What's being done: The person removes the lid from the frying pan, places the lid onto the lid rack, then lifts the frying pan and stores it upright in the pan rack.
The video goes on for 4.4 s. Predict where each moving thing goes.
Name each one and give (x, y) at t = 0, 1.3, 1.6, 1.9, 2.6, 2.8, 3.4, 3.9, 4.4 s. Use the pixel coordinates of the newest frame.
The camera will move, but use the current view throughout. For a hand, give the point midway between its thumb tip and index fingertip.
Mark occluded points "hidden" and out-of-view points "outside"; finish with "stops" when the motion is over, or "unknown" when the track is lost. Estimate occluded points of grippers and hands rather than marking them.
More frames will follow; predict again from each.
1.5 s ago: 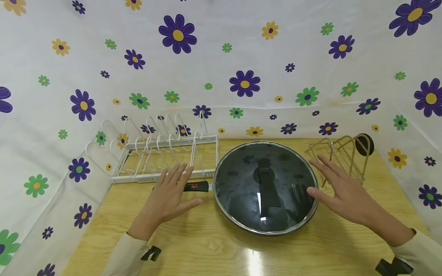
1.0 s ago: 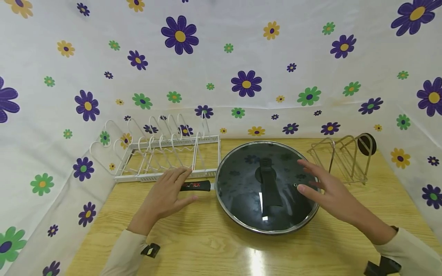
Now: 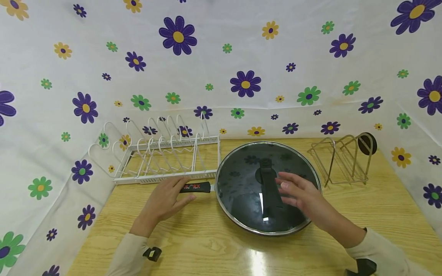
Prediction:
right hand: (270, 175) (254, 177) (249, 179) stops

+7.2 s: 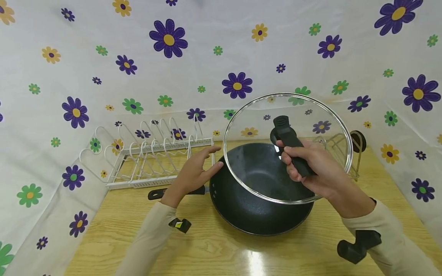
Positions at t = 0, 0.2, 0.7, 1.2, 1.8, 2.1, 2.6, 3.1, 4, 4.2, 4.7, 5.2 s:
glass pan lid with black handle: (287, 146) (294, 143) (312, 128) (334, 118) (359, 110) (367, 110) (379, 109) (400, 107) (417, 108) (419, 108) (422, 113) (420, 111)
left hand: (214, 155) (218, 150) (225, 142) (236, 138) (248, 135) (253, 135) (268, 135) (280, 137) (302, 138) (304, 137) (310, 139) (310, 138)
right hand: (270, 145) (274, 142) (287, 133) (300, 127) (313, 126) (320, 126) (332, 126) (350, 125) (359, 127) (360, 128) (363, 132) (361, 132)

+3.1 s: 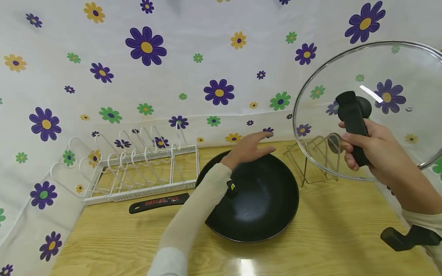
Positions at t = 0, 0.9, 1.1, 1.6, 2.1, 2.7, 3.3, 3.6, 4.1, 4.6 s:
glass pan lid with black handle: (370, 111) (385, 112) (387, 111) (389, 116) (388, 114) (386, 115) (383, 111) (378, 112) (367, 114) (358, 118)
left hand: (264, 142) (284, 142) (286, 141) stops
right hand: (327, 128) (335, 131) (336, 131) (339, 135) (337, 135) (332, 136) (330, 135) (325, 138) (318, 144) (314, 147)

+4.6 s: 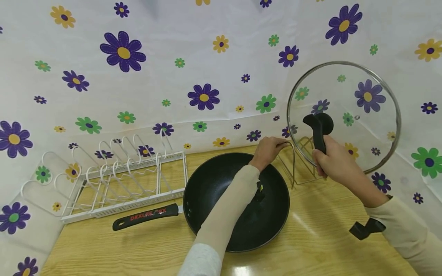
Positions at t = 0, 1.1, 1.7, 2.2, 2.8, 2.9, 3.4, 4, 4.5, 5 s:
glass pan lid with black handle: (342, 119) (328, 129) (324, 134) (321, 136) (320, 137) (320, 137) (318, 138) (316, 138) (314, 139) (312, 139)
right hand: (301, 149) (293, 152) (291, 154) (288, 157) (287, 156) (287, 156) (286, 156) (286, 158) (284, 158) (282, 160)

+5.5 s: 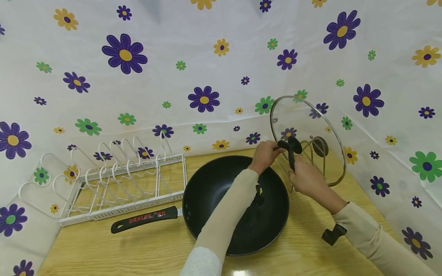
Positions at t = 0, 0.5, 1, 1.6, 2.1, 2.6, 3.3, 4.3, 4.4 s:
left hand: (273, 149) (273, 149) (267, 148) (254, 142) (244, 145) (220, 159) (177, 192) (160, 206) (160, 206)
right hand: (280, 163) (278, 163) (276, 161) (276, 159) (279, 156) (274, 157) (259, 170) (260, 178) (261, 178)

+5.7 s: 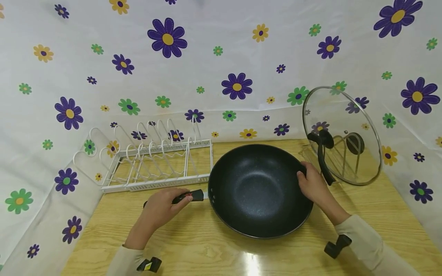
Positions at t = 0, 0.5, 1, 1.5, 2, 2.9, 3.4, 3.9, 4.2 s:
black frying pan: (260, 191) (260, 190) (259, 189) (258, 188) (256, 187) (255, 183) (255, 180) (255, 176) (255, 174)
left hand: (187, 192) (187, 194) (186, 198) (185, 203) (185, 209) (191, 218) (197, 223) (202, 221) (204, 222)
right hand: (289, 163) (288, 161) (286, 159) (282, 156) (277, 152) (270, 147) (266, 143) (263, 139) (261, 137)

